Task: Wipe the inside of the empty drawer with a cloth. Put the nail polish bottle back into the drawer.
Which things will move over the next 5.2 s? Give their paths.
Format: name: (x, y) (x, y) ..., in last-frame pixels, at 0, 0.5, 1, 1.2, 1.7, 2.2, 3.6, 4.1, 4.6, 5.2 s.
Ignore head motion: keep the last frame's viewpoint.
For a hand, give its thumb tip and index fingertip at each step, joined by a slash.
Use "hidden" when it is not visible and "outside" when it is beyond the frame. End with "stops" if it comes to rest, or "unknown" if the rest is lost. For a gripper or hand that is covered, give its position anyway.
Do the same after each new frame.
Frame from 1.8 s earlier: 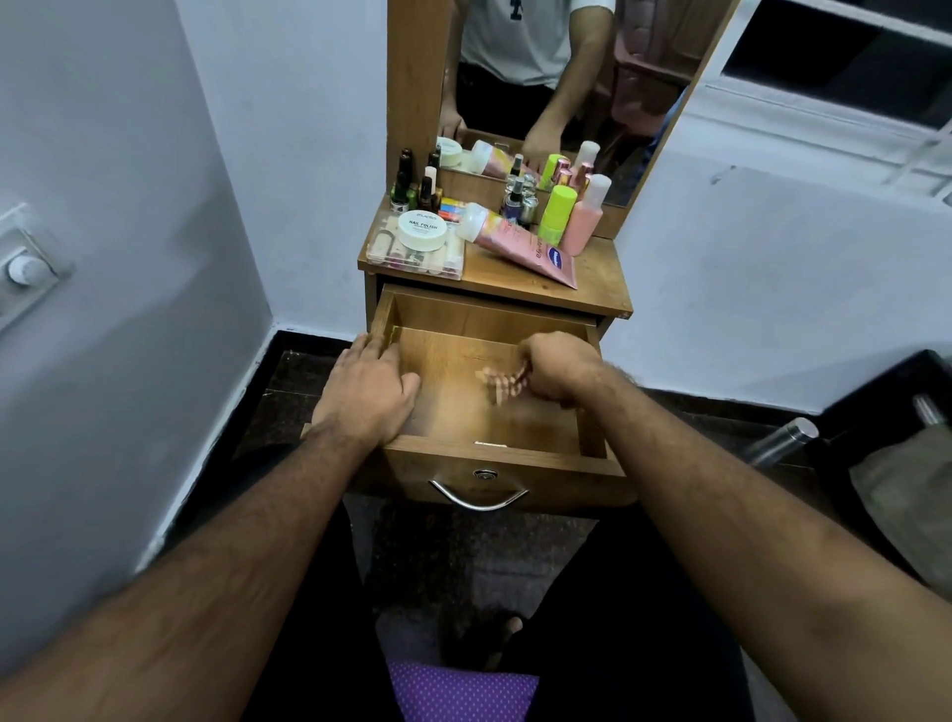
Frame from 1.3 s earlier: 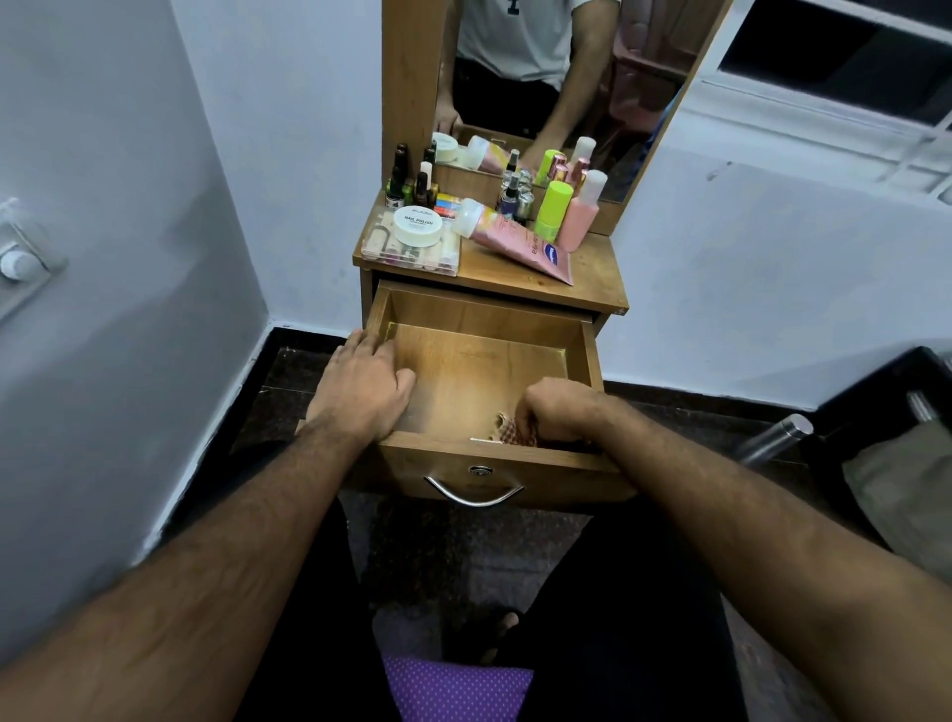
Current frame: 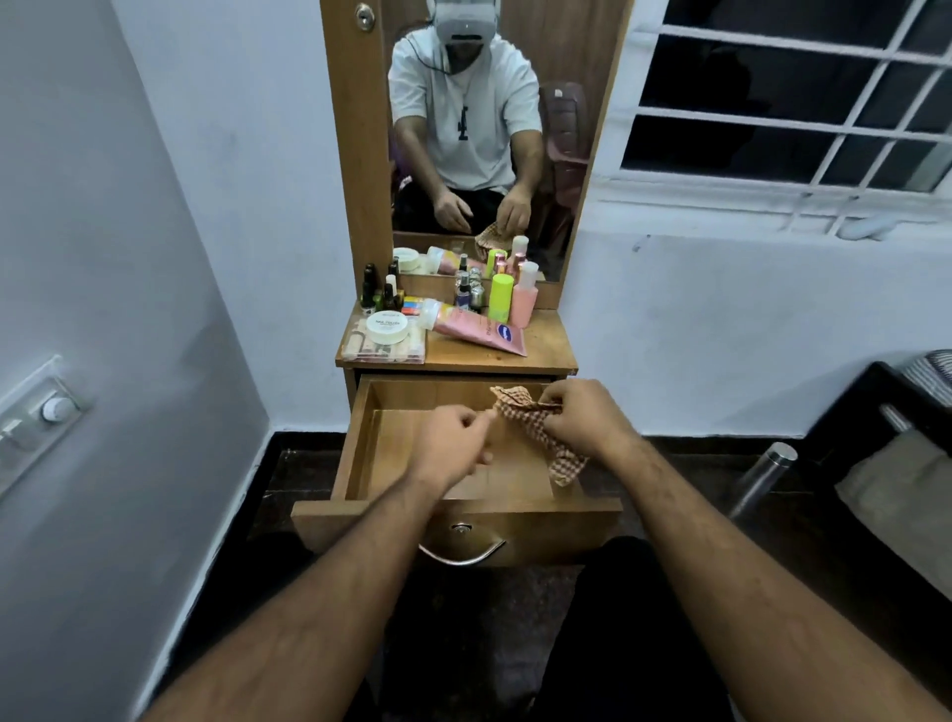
red checkered cloth: (541, 429) (541, 395) (583, 368) (583, 377) (569, 328) (556, 326) (555, 334) stops
dark slim nail polish bottle with black cap: hidden hidden hidden hidden hidden hidden hidden hidden (382, 294) (379, 275)
left hand: (492, 408)/(493, 430) (530, 375)/(541, 379) (573, 347)/(580, 349) (571, 355)/(578, 353) (562, 323)/(554, 308) (553, 336)/(552, 336) (345, 289)/(343, 280) (365, 297)/(354, 289) (370, 293)/(362, 288) (354, 265)/(345, 261)
right hand: (546, 415)/(537, 408) (544, 385)/(547, 376) (581, 359)/(579, 366) (579, 371)/(574, 379) (565, 321)/(577, 323) (564, 331)/(562, 325) (413, 289)/(408, 286) (381, 295)/(398, 295) (378, 291)/(396, 296) (381, 260)/(396, 272)

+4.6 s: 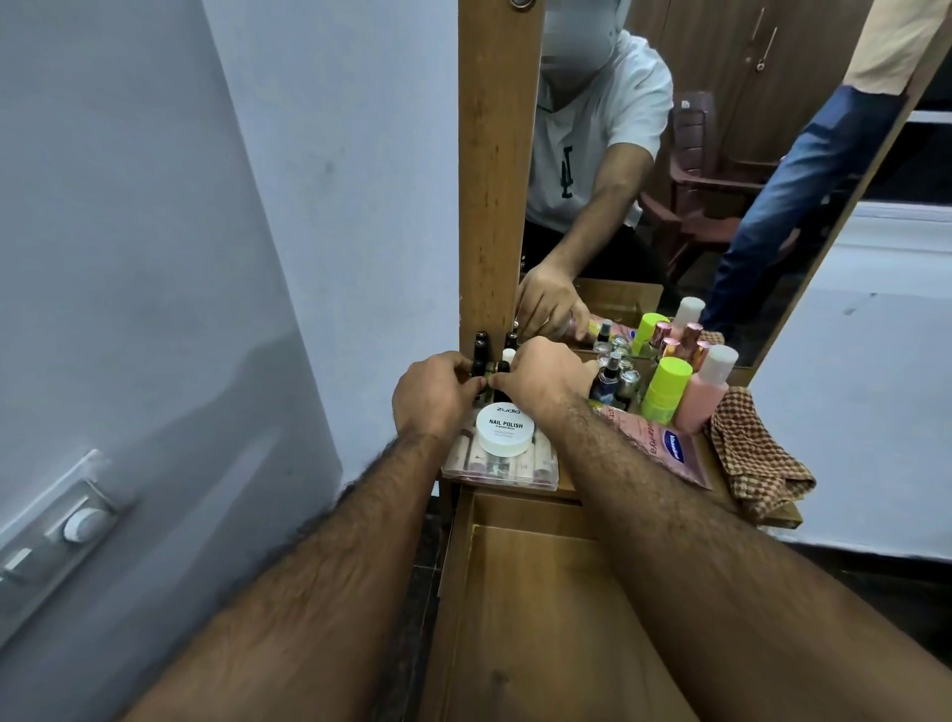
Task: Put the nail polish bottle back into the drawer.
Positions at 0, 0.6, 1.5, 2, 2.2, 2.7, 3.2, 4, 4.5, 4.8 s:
dark round nail polish bottle with black cap: hidden (462, 347) (522, 553) (512, 533) (510, 537) (505, 537) (487, 521) stops
dark slim nail polish bottle with black cap: (503, 381) (510, 368) (558, 577) (539, 549) (536, 551) (525, 540) (506, 524) stops
left hand: (483, 373)/(471, 362) (469, 342)/(456, 333) (522, 550)/(521, 546) (500, 539)/(505, 539) (498, 543)/(500, 542) (517, 568)/(526, 559) (510, 563)/(518, 538) (518, 550)/(515, 529) (469, 372)/(463, 362) (484, 360)/(465, 348)
right hand: (492, 369)/(516, 377) (507, 337)/(529, 357) (552, 566)/(571, 583) (538, 554)/(543, 551) (535, 556)/(546, 562) (526, 552)/(531, 556) (506, 540)/(509, 536) (539, 544)/(545, 554) (544, 354)/(540, 358) (506, 361)/(525, 365)

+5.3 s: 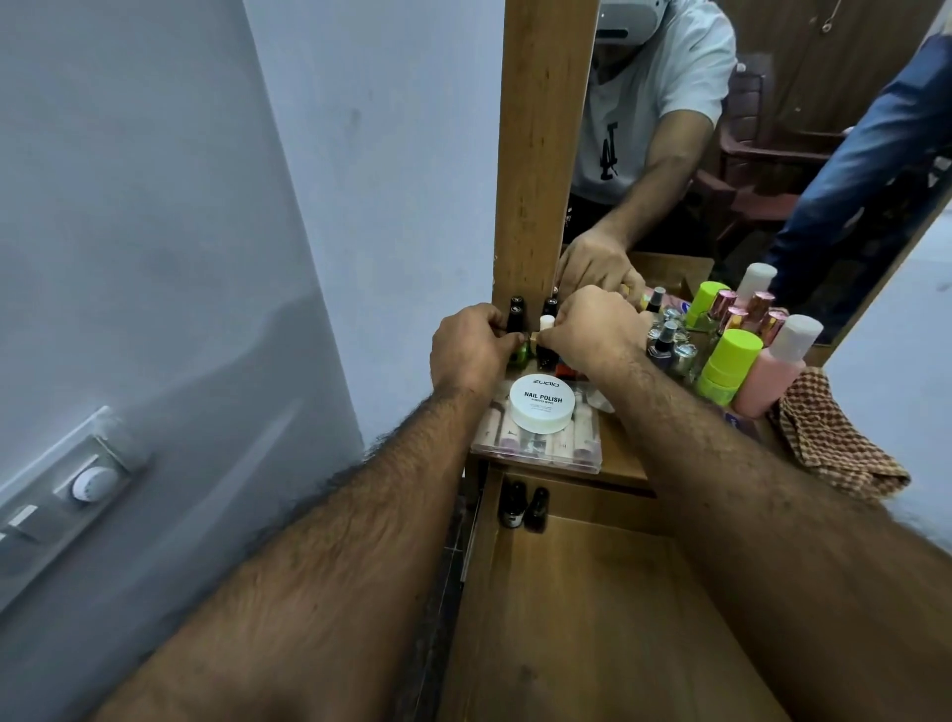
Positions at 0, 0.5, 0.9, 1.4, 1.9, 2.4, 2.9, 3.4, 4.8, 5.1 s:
green nail polish bottle: (518, 344) (516, 302) (553, 520) (532, 535) (516, 527) stops
nail polish bottle with white cap: (546, 341) (565, 297) (592, 504) (574, 552) (547, 536) (545, 534) stops
tan square nail polish bottle: hidden (520, 339) (520, 339) (520, 339) (520, 339) (520, 339) (520, 339) (520, 339) (516, 330) (519, 313)
yellow square nail polish bottle: hidden (551, 341) (551, 341) (551, 341) (551, 341) (551, 341) (551, 341) (551, 341) (545, 338) (553, 319)
left hand: (519, 332)/(505, 325) (522, 296)/(504, 285) (560, 511)/(539, 494) (536, 535)/(523, 516) (521, 523)/(502, 502) (521, 521)/(498, 488) (517, 517)/(496, 485) (522, 519)/(501, 484) (521, 329)/(508, 315) (527, 312)/(510, 291)
right hand: (539, 324)/(559, 329) (562, 285)/(584, 311) (594, 493)/(610, 515) (575, 549)/(583, 563) (546, 531)/(561, 549) (550, 551)/(552, 553) (550, 549)/(555, 552) (564, 543)/(563, 539) (538, 329)/(560, 326) (547, 307)/(564, 312)

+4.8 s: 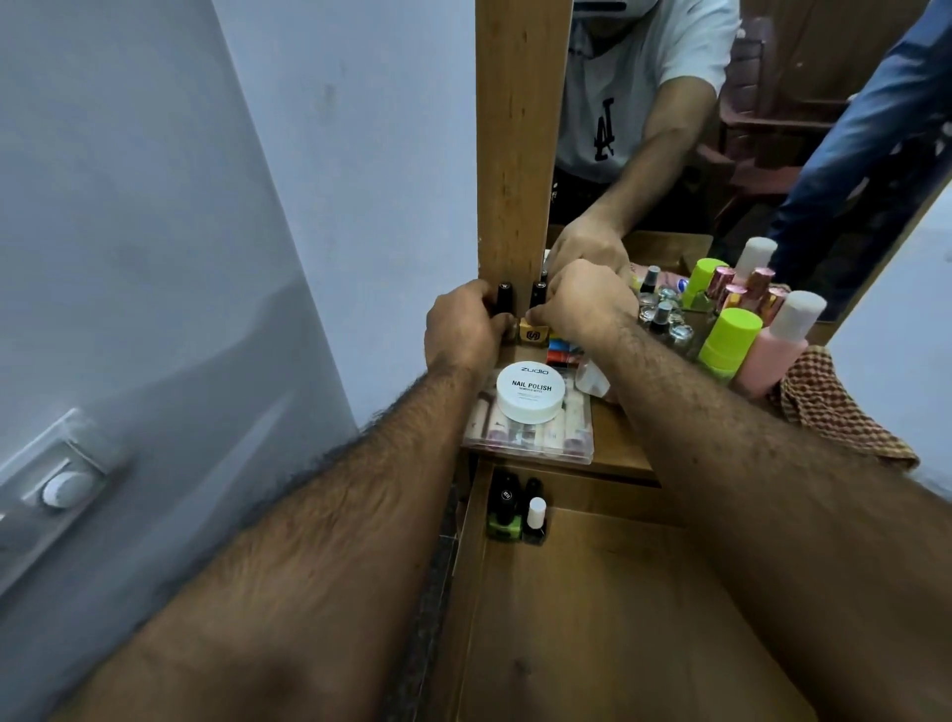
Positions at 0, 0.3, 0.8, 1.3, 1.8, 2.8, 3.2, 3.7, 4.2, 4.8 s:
tan square nail polish bottle: (504, 316) (507, 298) (526, 355) (524, 541) (518, 547) (506, 542) stops
yellow square nail polish bottle: (534, 323) (541, 303) (578, 358) (565, 571) (556, 566) (540, 551) (541, 552) (539, 549) stops
left hand: (509, 314)/(495, 300) (514, 297)/(496, 275) (541, 359)/(521, 334) (534, 554)/(519, 523) (522, 546)/(506, 514) (494, 538)/(480, 502) (502, 542)/(482, 498) (503, 539)/(481, 501) (502, 538)/(481, 497) (505, 523)/(479, 500)
right hand: (527, 313)/(549, 310) (535, 291)/(553, 295) (574, 348)/(610, 375) (557, 562)/(584, 586) (553, 559)/(577, 577) (552, 561)/(553, 569) (563, 568)/(564, 570) (561, 566)/(557, 568) (563, 565)/(552, 562) (591, 536)/(582, 542)

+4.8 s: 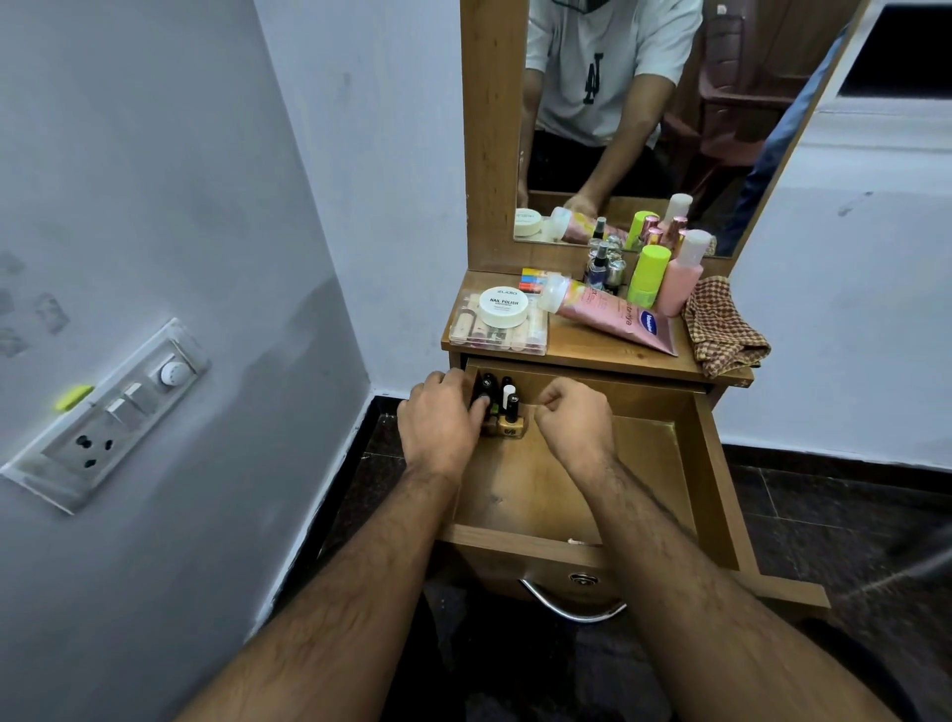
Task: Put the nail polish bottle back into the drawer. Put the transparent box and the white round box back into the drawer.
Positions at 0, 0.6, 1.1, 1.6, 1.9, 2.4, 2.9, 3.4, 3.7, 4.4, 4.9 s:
transparent plastic box: (500, 325) (500, 325) (487, 318) (469, 313) (444, 305) (434, 300) (513, 350) (538, 457) (533, 482) (520, 481) (518, 478)
left hand: (484, 392)/(466, 380) (461, 306)/(441, 309) (471, 313)/(451, 341) (437, 303)/(436, 326) (405, 299)/(402, 316) (392, 297)/(393, 313) (459, 358)/(464, 374) (511, 450)/(494, 446) (519, 495)/(501, 483) (495, 482)/(496, 480) (503, 483)/(497, 478)
right hand: (543, 404)/(536, 406) (523, 312)/(533, 302) (491, 310)/(514, 287) (493, 301)/(516, 287) (501, 308)/(520, 295) (501, 308)/(519, 297) (553, 347)/(559, 341) (580, 456)/(579, 452) (563, 487)/(566, 482) (564, 490)/(556, 486) (564, 488)/(554, 484)

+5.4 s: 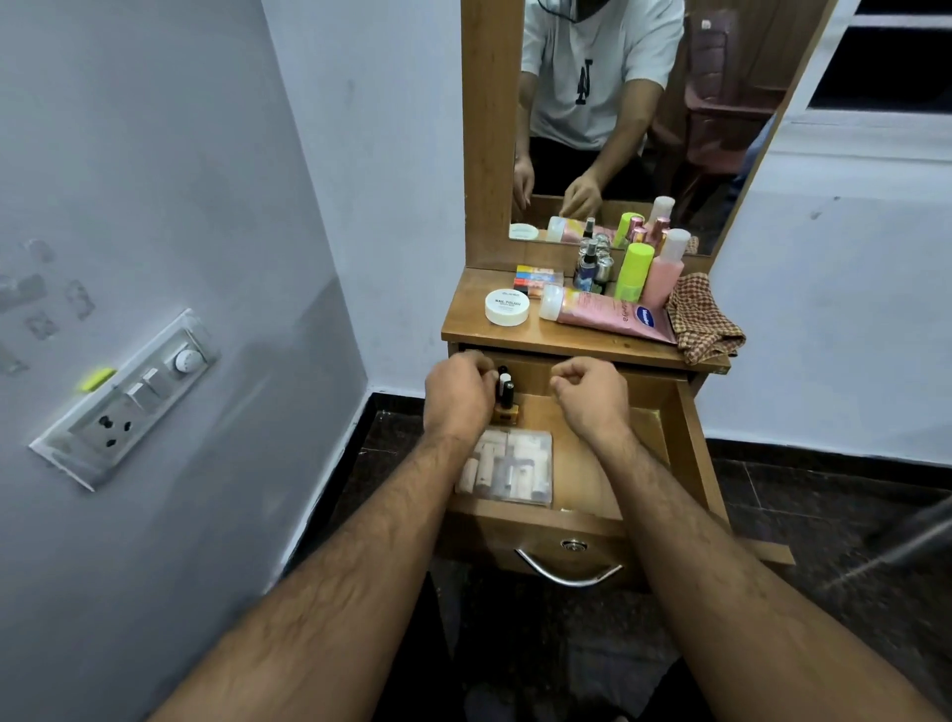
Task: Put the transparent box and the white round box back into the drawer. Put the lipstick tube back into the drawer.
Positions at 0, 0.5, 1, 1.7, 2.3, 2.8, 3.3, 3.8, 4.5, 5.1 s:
white round box: (506, 307) (503, 304) (503, 301) (513, 436) (516, 449) (514, 458) stops
left hand: (490, 366)/(490, 365) (486, 295)/(479, 296) (488, 291)/(483, 292) (505, 438)/(490, 425) (503, 447)/(499, 439) (503, 457)/(495, 443) (502, 460)/(494, 444) (497, 446)/(493, 432) (524, 306)/(521, 293) (507, 270)/(499, 267)
right hand: (557, 378)/(549, 375) (521, 319)/(517, 294) (521, 318)/(521, 291) (530, 449)/(532, 420) (551, 453)/(540, 424) (546, 464)/(540, 440) (538, 460)/(530, 441) (552, 456)/(538, 436) (571, 297)/(569, 290) (556, 260)/(545, 256)

